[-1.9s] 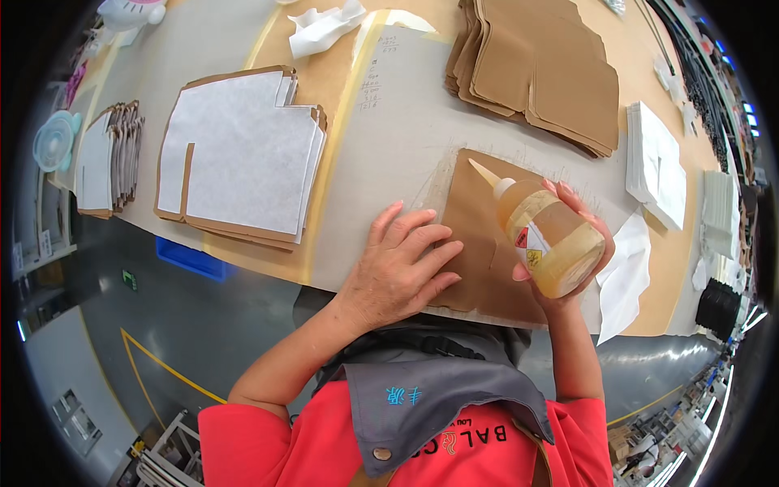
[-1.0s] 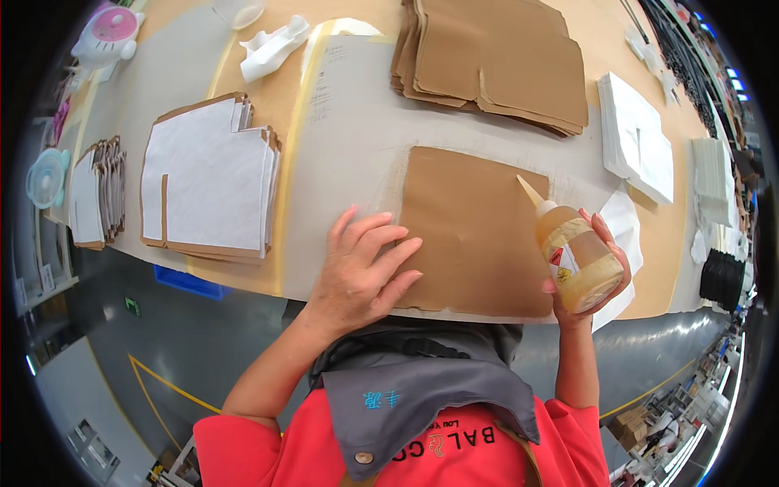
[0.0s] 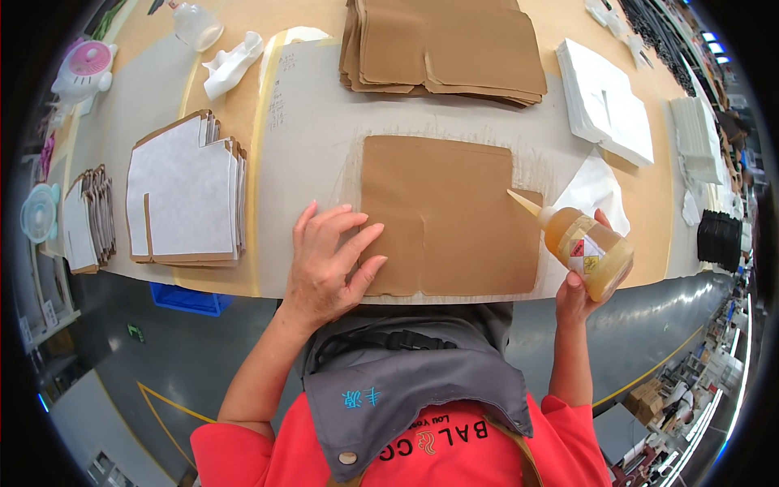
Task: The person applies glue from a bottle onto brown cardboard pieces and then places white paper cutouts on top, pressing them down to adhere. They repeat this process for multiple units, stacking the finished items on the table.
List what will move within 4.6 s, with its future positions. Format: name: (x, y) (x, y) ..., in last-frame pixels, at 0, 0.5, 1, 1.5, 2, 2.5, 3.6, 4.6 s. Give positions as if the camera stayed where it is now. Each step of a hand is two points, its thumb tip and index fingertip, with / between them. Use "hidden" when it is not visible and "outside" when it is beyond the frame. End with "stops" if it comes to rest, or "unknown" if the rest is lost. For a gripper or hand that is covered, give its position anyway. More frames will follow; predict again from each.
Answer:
amber glue bottle: (585, 250) (603, 260) (601, 297) (589, 336) (581, 327) (542, 317) (508, 276) (530, 317)
right hand: (568, 277)/(617, 232) (589, 278)/(633, 248) (590, 319)/(632, 284) (581, 359)/(619, 321) (591, 349)/(601, 311) (552, 344)/(570, 296) (465, 322)/(554, 245) (513, 362)/(574, 283)

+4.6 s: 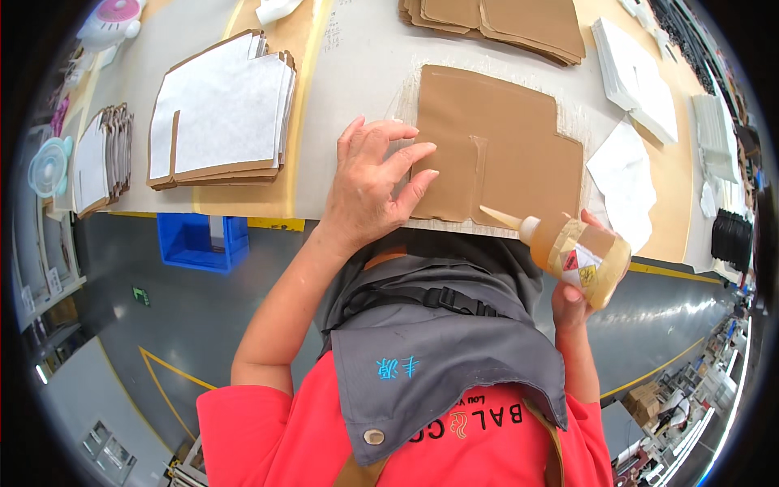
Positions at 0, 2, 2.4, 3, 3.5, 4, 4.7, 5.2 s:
amber glue bottle: (577, 256) (542, 223) (578, 129) (540, 93) (537, 157) (541, 237) (672, 195) (675, 199)
left hand: (427, 175)/(427, 151) (417, 167)/(422, 144) (399, 150)/(401, 127) (400, 152)/(403, 131) (401, 148)/(403, 129) (396, 146)/(401, 126) (377, 148)/(386, 129) (450, 135)/(467, 111)
right hand: (565, 297)/(614, 229) (557, 250)/(572, 186) (615, 152)/(591, 109) (568, 103)/(553, 77) (568, 174)/(562, 120) (528, 297)/(574, 196) (665, 187)/(684, 186) (635, 137)/(634, 142)

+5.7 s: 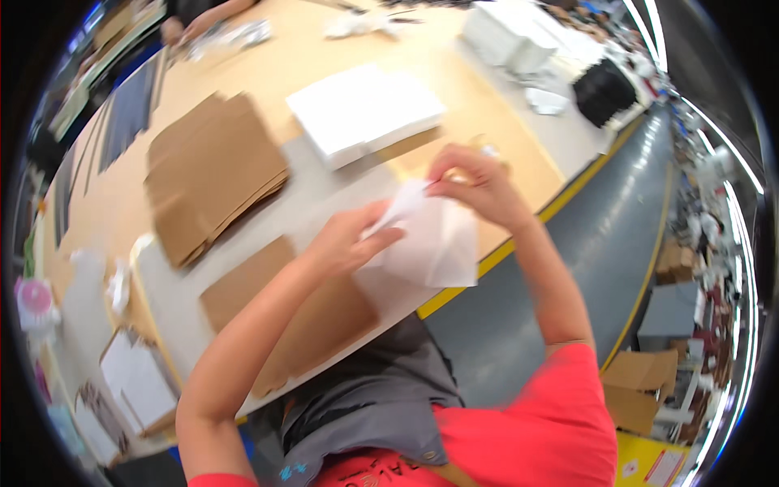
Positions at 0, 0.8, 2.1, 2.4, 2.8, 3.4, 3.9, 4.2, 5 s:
white paper cutout: (428, 237) (333, 292) (287, 320) (286, 313) (294, 309) stops
left hand: (403, 234)/(404, 205) (260, 305)/(298, 238) (225, 330)/(244, 310) (223, 323)/(240, 304) (226, 320)/(242, 301) (227, 317)/(242, 299) (228, 317)/(245, 299) (232, 320)/(246, 303) (227, 332)/(227, 308)
right hand: (432, 194)/(435, 184) (428, 231)/(407, 207) (346, 294)/(346, 273) (340, 284)/(342, 264) unknown

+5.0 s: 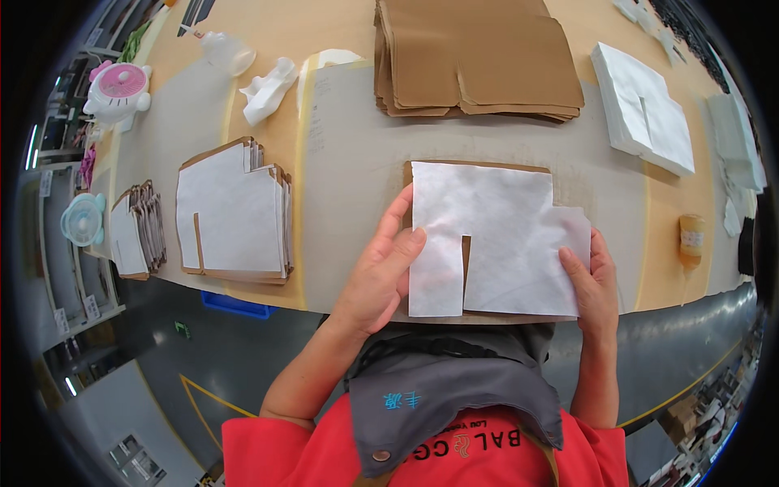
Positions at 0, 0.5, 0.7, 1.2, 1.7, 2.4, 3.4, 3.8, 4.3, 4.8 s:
left hand: (421, 228)/(416, 192) (416, 233)/(399, 191) (418, 253)/(413, 207) (416, 291)/(426, 272) (417, 291)/(425, 274) (393, 305)/(408, 288) (500, 254)/(535, 234) (432, 216)/(465, 192) (407, 284)/(439, 269) (407, 317)/(433, 303)
right hand: (563, 248)/(565, 223) (563, 249)/(565, 224) (564, 250)/(566, 224) (565, 249)/(568, 220) (565, 249)/(567, 223) (567, 248)/(570, 225) (558, 311)/(567, 295) (515, 229)/(524, 193) (506, 313)/(502, 281) (501, 329)/(493, 300)

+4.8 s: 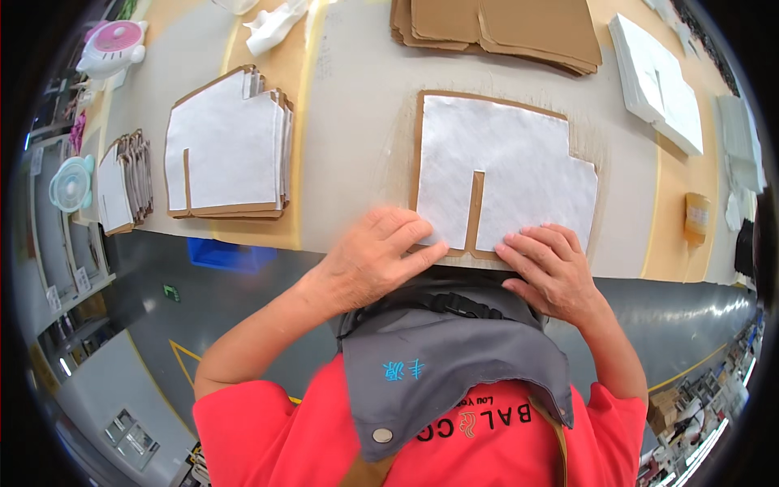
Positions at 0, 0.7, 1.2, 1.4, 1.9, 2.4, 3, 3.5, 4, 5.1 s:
brown cardboard piece: (478, 185) (478, 185) (478, 185) (478, 185) (507, 175) (380, 160) (223, 152) stops
white paper cutout: (505, 178) (505, 178) (505, 178) (505, 178) (510, 174) (384, 153) (231, 153) stops
brown cardboard piece: (502, 24) (502, 24) (502, 24) (502, 24) (502, 24) (502, 24) (502, 24) outside outside (389, 76)
left hand: (411, 261)/(441, 246) (431, 161)/(402, 103) (457, 195)/(441, 132) (501, 149)/(489, 94) (391, 162)/(353, 112) (284, 190)/(264, 144) (204, 152)/(195, 134) (245, 148)/(238, 121) (398, 24)/(402, 17) (278, 73)/outside
right hand: (510, 281)/(504, 247) (556, 200)/(602, 164) (571, 148)/(581, 119) (551, 129)/(558, 110) (558, 155)/(561, 138) (485, 129)/(503, 127) (449, 27)/(458, 19) (438, 40)/(446, 37) (504, 4)/(501, 7) (525, 136)/(510, 97)

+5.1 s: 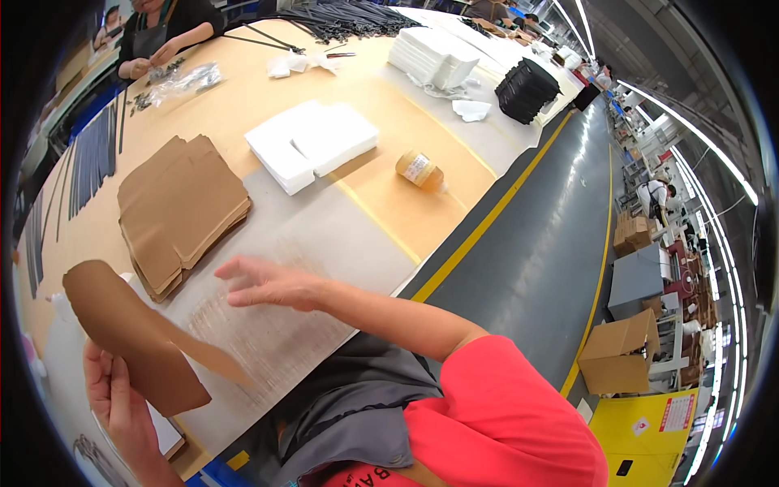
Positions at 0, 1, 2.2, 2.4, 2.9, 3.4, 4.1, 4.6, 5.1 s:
amber glue bottle: (421, 172) (421, 172) (435, 159) (409, 165) (254, 278) (236, 307) (268, 301) (310, 268) (333, 243)
brown cardboard piece: (144, 341) (272, 321) stops
left hand: (114, 365)/(100, 323) (226, 361)/(218, 343) (278, 336)/(252, 298) (263, 366)/(229, 333) (259, 378)/(236, 361) unknown
right hand: (230, 299)/(220, 279) (322, 277)/(329, 277) (419, 149)/(426, 146) (424, 138)/(399, 148) (258, 316)/(268, 227) (254, 360)/(226, 273) (287, 356)/(259, 273) (311, 323)/(310, 238) (322, 276)/(350, 203)

